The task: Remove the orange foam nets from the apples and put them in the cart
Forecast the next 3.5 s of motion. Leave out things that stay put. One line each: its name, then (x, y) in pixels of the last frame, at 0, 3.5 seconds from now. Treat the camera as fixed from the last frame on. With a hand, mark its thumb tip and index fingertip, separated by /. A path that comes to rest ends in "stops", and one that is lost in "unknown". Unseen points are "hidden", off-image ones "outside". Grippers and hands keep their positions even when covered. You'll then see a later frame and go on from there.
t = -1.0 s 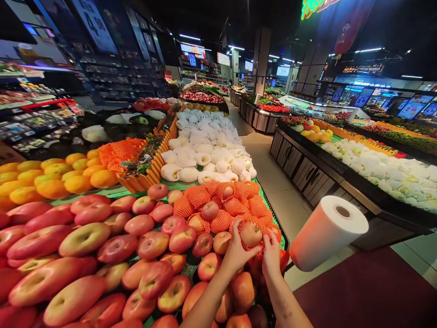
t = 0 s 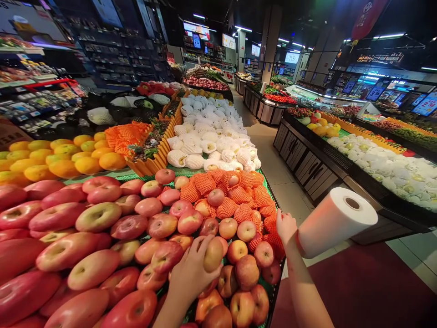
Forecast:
bunch of orange foam nets: (275, 241) (228, 235)
left hand: (217, 260)/(213, 237) (231, 215)/(230, 215)

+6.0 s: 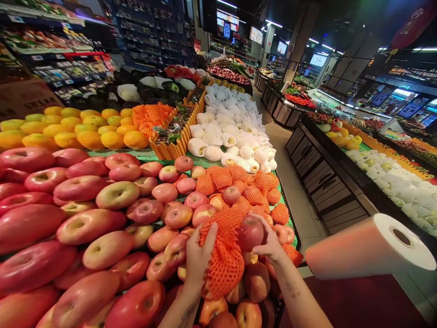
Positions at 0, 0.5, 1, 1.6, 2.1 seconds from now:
bunch of orange foam nets: (223, 253) (187, 246) (187, 245) (185, 262) (163, 271)
dark red apple: (251, 233) (278, 235) (278, 235) hidden hidden
red apple: (231, 194) (231, 194) (231, 194) (229, 194) (232, 211)
left hand: (215, 223)/(213, 226) (166, 235)/(165, 238) (171, 236)/(168, 232) (176, 252)/(175, 253) (154, 263)/(149, 268)
right hand: (254, 252)/(250, 218) (274, 210)/(278, 196) unknown

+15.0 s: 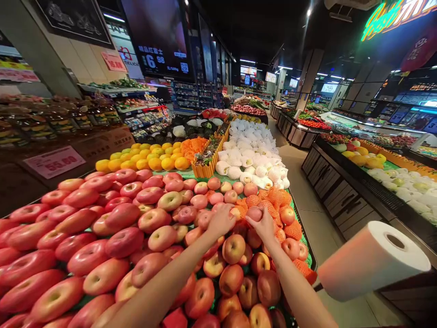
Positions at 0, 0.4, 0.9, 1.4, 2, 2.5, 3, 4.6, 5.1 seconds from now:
pink-red apple: (255, 215) (272, 203) (256, 196) (247, 187) hidden hidden hidden hidden hidden
red apple: hidden hidden (246, 199) (221, 189) (230, 187) (251, 193) (262, 193) (249, 201) (249, 201)
orange foam net: hidden hidden (243, 193) (216, 178) (218, 173) (215, 181) (209, 182) stops
left hand: (232, 217)/(234, 209) (258, 204)/(250, 196) (244, 208)/(244, 189) (222, 197)/(219, 180) (229, 188)/(228, 182) (213, 181)/(208, 178) (239, 188)/(237, 189) (232, 213)/(231, 206) (236, 219)/(235, 202)
right hand: (248, 218)/(258, 211) (266, 201)/(277, 198) (252, 202)/(259, 192) (239, 197)/(239, 189) (233, 188)/(239, 185) (252, 186)/(252, 186) (265, 186)/(257, 190) (234, 204)/(239, 205) unknown

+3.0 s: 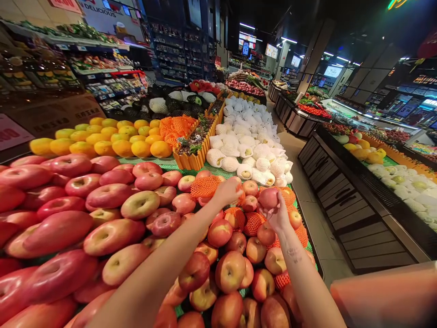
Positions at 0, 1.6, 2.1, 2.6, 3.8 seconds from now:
red apple: (268, 198) (250, 204) stops
orange foam net: (205, 188) (205, 188) (205, 188) (205, 188) (177, 232)
left hand: (239, 190)/(236, 190) (230, 226)/(228, 215) (235, 231)/(233, 208) (243, 212)/(242, 214) (175, 214)/(182, 207)
right hand: (276, 192)/(264, 195) (233, 212)/(239, 212) unknown

